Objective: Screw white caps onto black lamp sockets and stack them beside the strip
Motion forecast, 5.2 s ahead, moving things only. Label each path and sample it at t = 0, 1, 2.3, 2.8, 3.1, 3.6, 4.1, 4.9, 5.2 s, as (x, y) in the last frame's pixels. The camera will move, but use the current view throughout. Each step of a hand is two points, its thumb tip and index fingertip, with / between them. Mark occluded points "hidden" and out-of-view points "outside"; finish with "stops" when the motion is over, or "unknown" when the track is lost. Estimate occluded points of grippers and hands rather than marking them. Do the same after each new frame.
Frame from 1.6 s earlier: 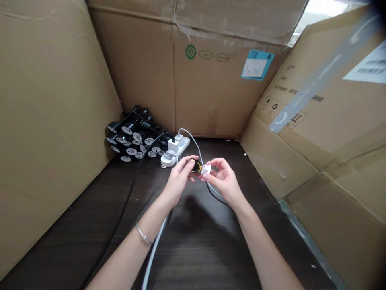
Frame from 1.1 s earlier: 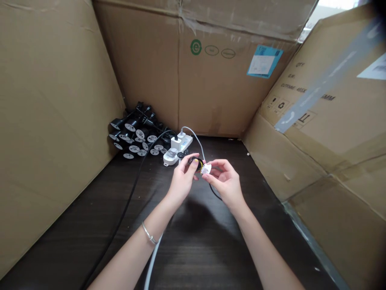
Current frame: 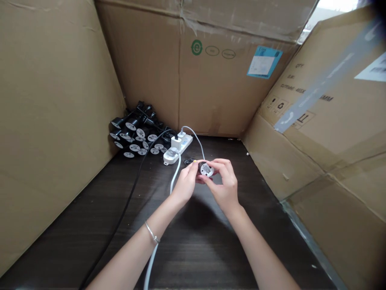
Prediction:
white socket cap: (206, 169) (206, 169) (208, 169) (211, 169) (215, 168) (228, 160) (205, 173) (207, 170) (210, 168)
left hand: (199, 160)/(208, 161) (211, 173)/(211, 164) (206, 163)/(208, 164) (206, 164)/(206, 162) (205, 166)/(203, 162) (204, 165)/(199, 161) stops
right hand: (203, 175)/(206, 164) (212, 167)/(205, 159) (208, 175)/(208, 164) (212, 176)/(213, 167) (213, 176)/(217, 164) (230, 164)/(225, 158) (209, 180)/(207, 171) (211, 177)/(206, 169) (214, 175)/(209, 166)

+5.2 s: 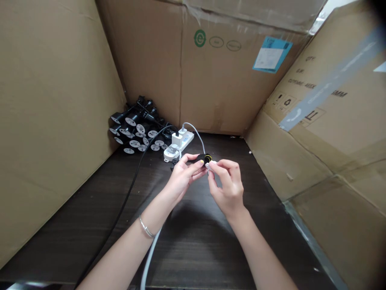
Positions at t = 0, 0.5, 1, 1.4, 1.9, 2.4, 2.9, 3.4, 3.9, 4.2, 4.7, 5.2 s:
left hand: (204, 162)/(198, 158) (204, 162)/(198, 158) (205, 162)/(199, 159) (207, 165)/(202, 159) (205, 164)/(201, 160) (206, 163)/(201, 160) (206, 163)/(200, 160) (207, 167)/(202, 158) (205, 160)/(201, 160) (204, 161)/(201, 161) (206, 162)/(201, 163) (214, 171)/(209, 162)
right hand: (215, 173)/(210, 164) (214, 169)/(216, 157) (211, 169)/(215, 156) (211, 169)/(215, 157) (207, 172)/(212, 161) (210, 172)/(213, 162) (210, 175)/(210, 163) (213, 170)/(216, 157) (209, 173)/(212, 163) (209, 172)/(211, 162) (209, 173)/(211, 161) (209, 171)/(214, 162)

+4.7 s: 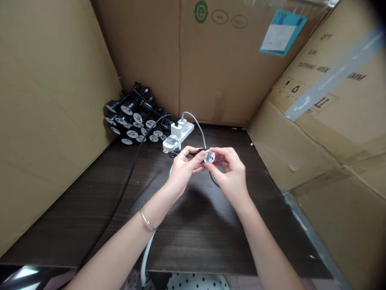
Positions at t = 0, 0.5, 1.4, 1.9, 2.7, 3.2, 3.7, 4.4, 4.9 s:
black lamp socket: (201, 151) (201, 152) (206, 157) (207, 160) (206, 159) (208, 161) (209, 161) (208, 159) (208, 158)
white socket cap: (209, 156) (209, 155) (209, 164) (210, 167) (210, 166) (211, 169) (211, 168) (210, 163) (209, 161)
left hand: (205, 152)/(200, 153) (213, 162)/(208, 153) (219, 168)/(217, 157) (222, 172)/(219, 158) (221, 170)/(218, 158) (215, 169)/(217, 152) (220, 170)/(218, 155) (211, 157)/(216, 160) (213, 157)/(214, 161)
right hand: (208, 163)/(210, 151) (208, 161)/(214, 152) (212, 161)/(207, 151) (212, 161)/(207, 156) (215, 163)/(208, 154) (215, 169)/(214, 156) (215, 166)/(214, 154) (214, 161)/(207, 153) (223, 155)/(213, 146)

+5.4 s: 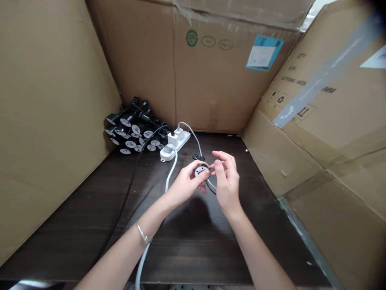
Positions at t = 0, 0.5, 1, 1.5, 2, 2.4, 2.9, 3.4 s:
black lamp socket: (201, 168) (199, 165) (196, 162) (123, 95) (140, 111) hidden hidden hidden
white socket cap: (201, 172) (197, 169) (194, 167) (128, 101) hidden hidden hidden hidden
left hand: (210, 171)/(209, 170) (202, 163)/(206, 164) (197, 159)/(201, 161) (131, 97)/(135, 94) (140, 117)/(142, 105) (148, 123)/(154, 119) (152, 132)/(159, 126) (151, 133)/(162, 128)

